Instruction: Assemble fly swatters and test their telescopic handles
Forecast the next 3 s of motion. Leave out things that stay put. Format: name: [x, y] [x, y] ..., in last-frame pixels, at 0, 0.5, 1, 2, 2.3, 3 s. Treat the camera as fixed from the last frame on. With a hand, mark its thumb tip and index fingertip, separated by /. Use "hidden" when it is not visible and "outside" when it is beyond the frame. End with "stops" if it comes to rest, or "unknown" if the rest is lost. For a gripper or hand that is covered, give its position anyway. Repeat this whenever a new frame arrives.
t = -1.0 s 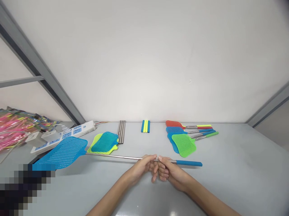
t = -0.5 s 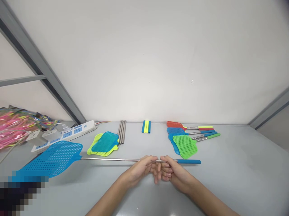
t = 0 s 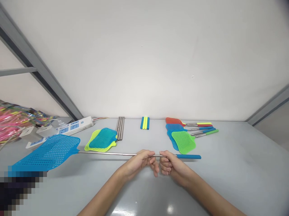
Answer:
blue telescopic fly swatter: [109, 154] [110, 152] [110, 153] [118, 150] [120, 150] [118, 148]
left hand: [154, 152]/[152, 165] [153, 151]/[146, 162] [153, 151]/[147, 163] [153, 151]/[145, 160] [152, 151]/[145, 160] [147, 147]/[139, 157]
right hand: [162, 152]/[169, 162] [162, 151]/[170, 161] [163, 151]/[169, 163] [163, 151]/[169, 161] [163, 151]/[170, 160] [167, 149]/[175, 159]

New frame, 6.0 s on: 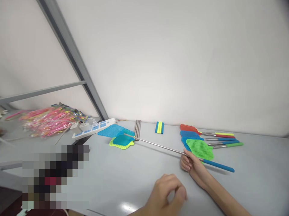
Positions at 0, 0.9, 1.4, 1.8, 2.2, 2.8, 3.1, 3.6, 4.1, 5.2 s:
blue telescopic fly swatter: [160, 146] [146, 154] [139, 154] [135, 155] [135, 152] [132, 147] [132, 146] stops
left hand: [182, 183]/[186, 196] [175, 155]/[183, 169] [176, 154]/[181, 169] [175, 154]/[183, 167] [176, 153]/[178, 167] [173, 151]/[167, 160] [172, 150]/[166, 158] [170, 149]/[163, 156] [167, 147]/[160, 154] [174, 152]/[168, 163]
right hand: [187, 150]/[190, 162] [181, 154]/[184, 170] [184, 152]/[185, 169] [180, 153]/[185, 167] [180, 155]/[186, 166] [180, 152]/[187, 162] [181, 152]/[189, 161] [182, 152]/[191, 160] [183, 150]/[192, 159] [181, 151]/[184, 167]

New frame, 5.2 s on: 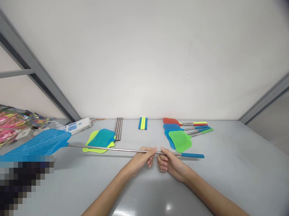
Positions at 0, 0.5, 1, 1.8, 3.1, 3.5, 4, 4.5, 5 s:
blue telescopic fly swatter: [107, 149] [104, 149] [105, 152] [108, 153] [111, 146] [112, 145] [108, 147] stops
left hand: [157, 148]/[151, 161] [157, 153]/[153, 168] [157, 153]/[160, 169] [155, 152]/[155, 165] [146, 145]/[142, 153] [144, 144]/[140, 152] [145, 144]/[140, 154] [146, 144]/[140, 153] [143, 143]/[138, 151]
right hand: [164, 146]/[167, 161] [161, 151]/[165, 167] [160, 153]/[162, 168] [161, 153]/[169, 165] [169, 144]/[178, 152] [169, 145]/[179, 152] [171, 140]/[176, 150] [172, 140]/[182, 149] [174, 139]/[185, 147]

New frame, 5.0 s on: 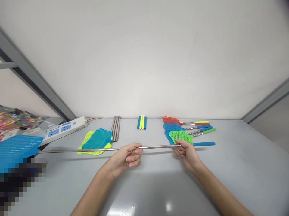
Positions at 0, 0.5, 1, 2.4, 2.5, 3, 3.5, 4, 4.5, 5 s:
blue telescopic fly swatter: [103, 149] [103, 148] [103, 148] [109, 149] [111, 151] [139, 142] [155, 149] [166, 144] [176, 148] [184, 153]
left hand: [141, 145]/[136, 155] [139, 144]/[133, 153] [138, 143]/[131, 152] [139, 142]/[133, 152] [142, 143]/[137, 154] [134, 137]/[139, 149] [144, 143]/[150, 154] [124, 135]/[132, 141] [138, 139]/[148, 145] [149, 149]/[161, 165]
right hand: [176, 141]/[187, 149] [178, 139]/[188, 147] [180, 137]/[190, 145] [192, 130]/[201, 139] [194, 129]/[202, 139] [214, 128]/[214, 139] [170, 145]/[167, 146] [181, 135]/[182, 143] [176, 140]/[172, 145] [173, 145]/[169, 153]

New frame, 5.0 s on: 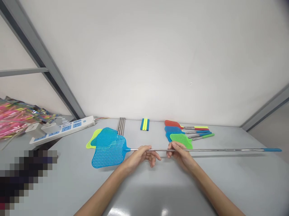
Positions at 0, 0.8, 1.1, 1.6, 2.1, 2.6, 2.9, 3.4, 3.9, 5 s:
blue telescopic fly swatter: [183, 150] [182, 157] [179, 156] [182, 157] [181, 157] [183, 149] [178, 149] [177, 150] [177, 152] [179, 156]
left hand: [152, 145]/[162, 160] [152, 152]/[163, 170] [153, 152]/[162, 170] [153, 152]/[165, 166] [155, 153]/[167, 163] [152, 150]/[158, 159] [149, 147]/[154, 159] [150, 147]/[153, 161] [151, 150]/[151, 163] [155, 153]/[152, 170]
right hand: [173, 143]/[170, 150] [170, 149]/[171, 169] [169, 148]/[168, 169] [169, 149]/[166, 169] [169, 148]/[166, 166] [174, 143]/[181, 157] [173, 143]/[179, 158] [172, 143]/[176, 160] [172, 145]/[175, 162] [168, 148]/[169, 167]

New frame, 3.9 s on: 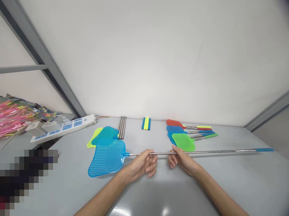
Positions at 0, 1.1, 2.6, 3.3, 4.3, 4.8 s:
blue telescopic fly swatter: [181, 153] [183, 157] [188, 157] [190, 158] [192, 159] [187, 157]
left hand: [153, 150]/[153, 164] [157, 154]/[155, 171] [139, 140]/[147, 150] [135, 140]/[141, 144] [142, 140]/[149, 146] [147, 143]/[154, 152]
right hand: [174, 145]/[178, 164] [171, 149]/[172, 168] [168, 148]/[170, 163] [168, 149]/[167, 169] [168, 152]/[170, 168] [168, 153]/[170, 169]

